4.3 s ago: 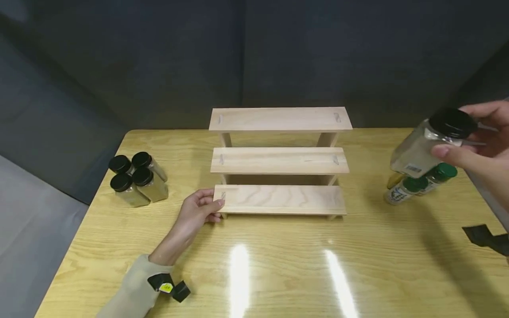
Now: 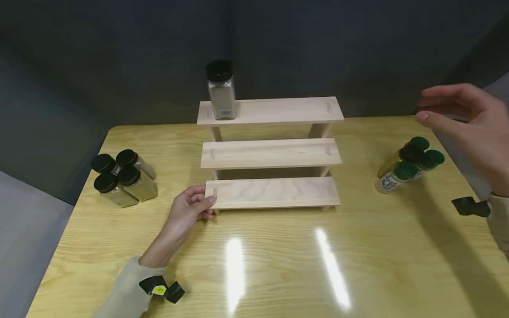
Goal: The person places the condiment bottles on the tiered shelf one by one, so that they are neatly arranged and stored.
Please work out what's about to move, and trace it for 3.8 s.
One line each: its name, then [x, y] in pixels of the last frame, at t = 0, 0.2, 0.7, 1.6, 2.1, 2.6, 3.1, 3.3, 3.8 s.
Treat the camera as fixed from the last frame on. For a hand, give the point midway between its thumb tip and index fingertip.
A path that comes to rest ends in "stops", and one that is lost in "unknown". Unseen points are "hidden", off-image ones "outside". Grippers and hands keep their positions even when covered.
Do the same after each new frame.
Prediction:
green-capped shaker with white text label: [424, 165] [424, 165] [424, 165] [426, 165] [463, 157] [476, 134] [441, 113] [417, 104] [362, 94]

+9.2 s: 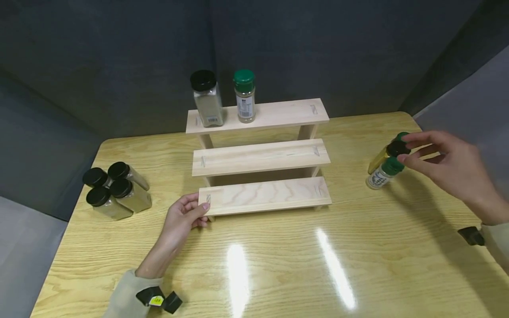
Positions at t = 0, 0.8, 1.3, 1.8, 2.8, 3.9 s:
green-capped shaker with blue-patterned label: [383, 173] [384, 173] [384, 173] [391, 172] [381, 135] [333, 104]
right hand: [403, 150] [395, 164] [395, 167] [402, 162] [393, 120] [344, 90]

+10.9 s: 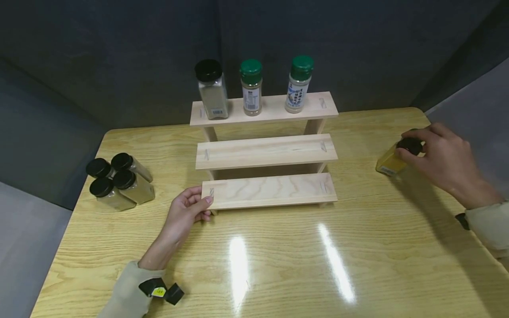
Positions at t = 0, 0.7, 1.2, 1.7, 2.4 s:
square black-capped jar of yellow spice: [398, 156] [395, 158] [391, 153] [371, 146] [319, 139]
right hand: [406, 145] [403, 147] [399, 141] [378, 133] [328, 129]

